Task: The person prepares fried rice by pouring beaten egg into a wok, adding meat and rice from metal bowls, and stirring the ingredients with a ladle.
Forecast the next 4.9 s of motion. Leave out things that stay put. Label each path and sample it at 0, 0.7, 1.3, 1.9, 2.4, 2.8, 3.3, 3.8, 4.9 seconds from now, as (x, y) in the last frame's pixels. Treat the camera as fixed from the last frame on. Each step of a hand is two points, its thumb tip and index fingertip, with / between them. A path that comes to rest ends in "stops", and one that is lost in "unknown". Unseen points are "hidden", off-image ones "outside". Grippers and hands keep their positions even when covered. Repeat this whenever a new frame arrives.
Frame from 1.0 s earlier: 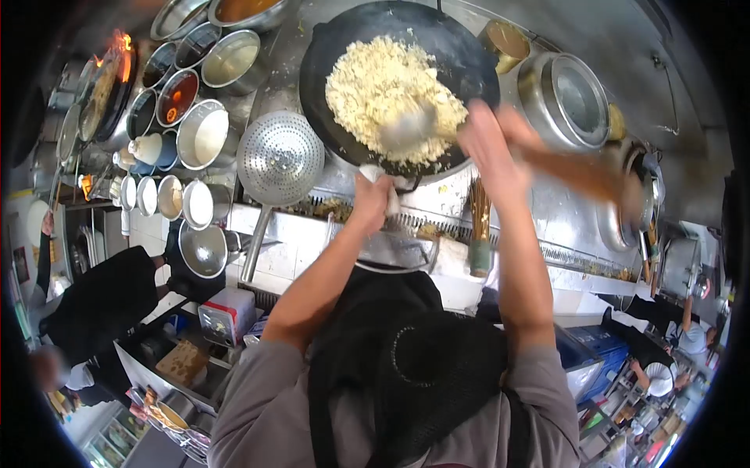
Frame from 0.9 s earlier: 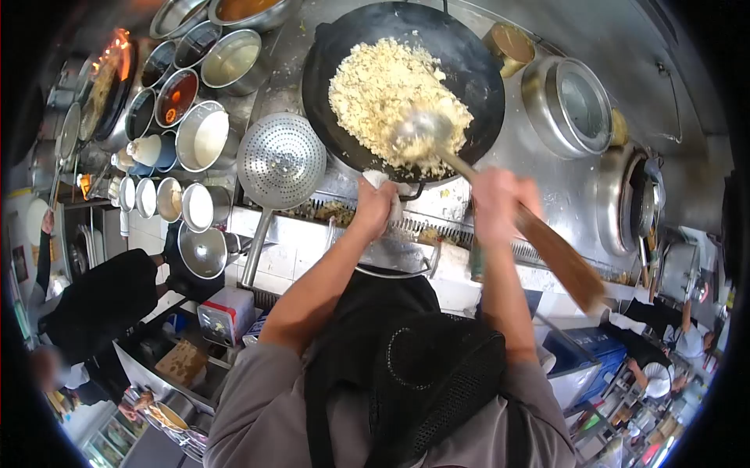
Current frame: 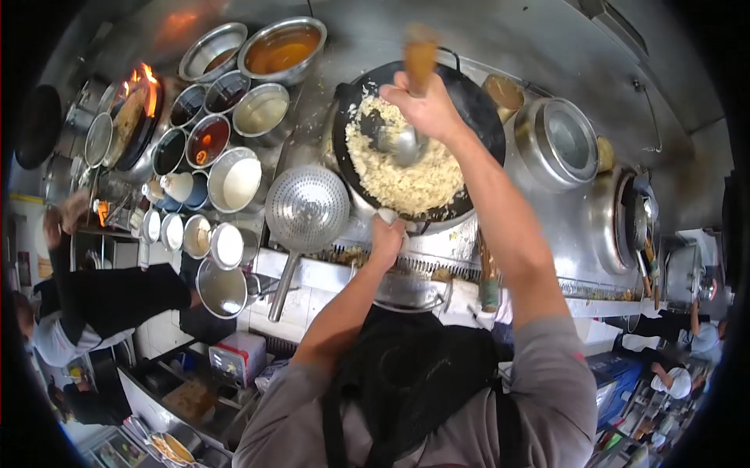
black wok with fried rice: (418, 140) (413, 143) (414, 141) (414, 140) (433, 224) (437, 222) (414, 151) (418, 147) (418, 140)
metal ladle with wooden handle: (414, 96) (533, 201) (498, 118) (469, 91) (554, 270) (544, 293) (511, 133) (499, 229) (437, 80)
left hand: (400, 217)/(396, 211) (404, 222)/(395, 213) (397, 219)/(394, 209) (398, 215)/(396, 213) (423, 280)/(422, 276) (427, 282)/(427, 275) (403, 222)/(403, 218) (409, 224)/(409, 217) (401, 219)/(400, 216)
right hand: (390, 84)/(412, 100) (526, 173)/(519, 184) (508, 73)/(511, 94) (473, 50)/(487, 78) (595, 215)/(590, 247) (541, 258)/(535, 277) (516, 97)/(519, 123) (477, 202)/(484, 218) (413, 51)/(427, 67)

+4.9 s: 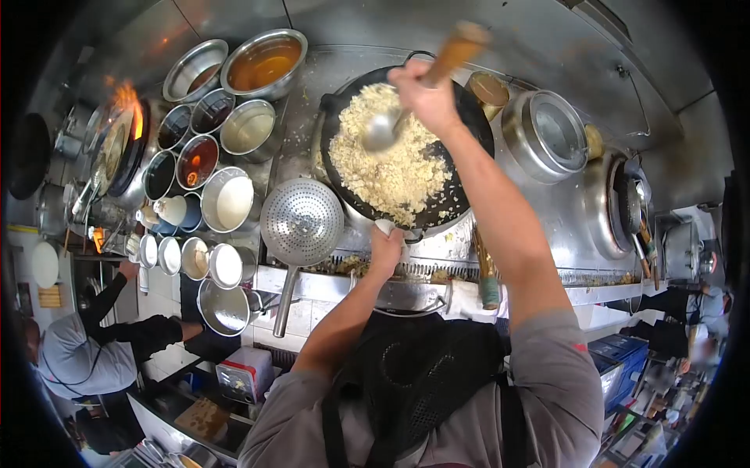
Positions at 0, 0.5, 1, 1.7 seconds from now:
metal ladle with wooden handle: (422, 88) (436, 171) (474, 163) (435, 77)
right hand: (397, 60)/(411, 76) (392, 176)/(407, 184) (490, 134)/(493, 152) (419, 48)/(427, 62)

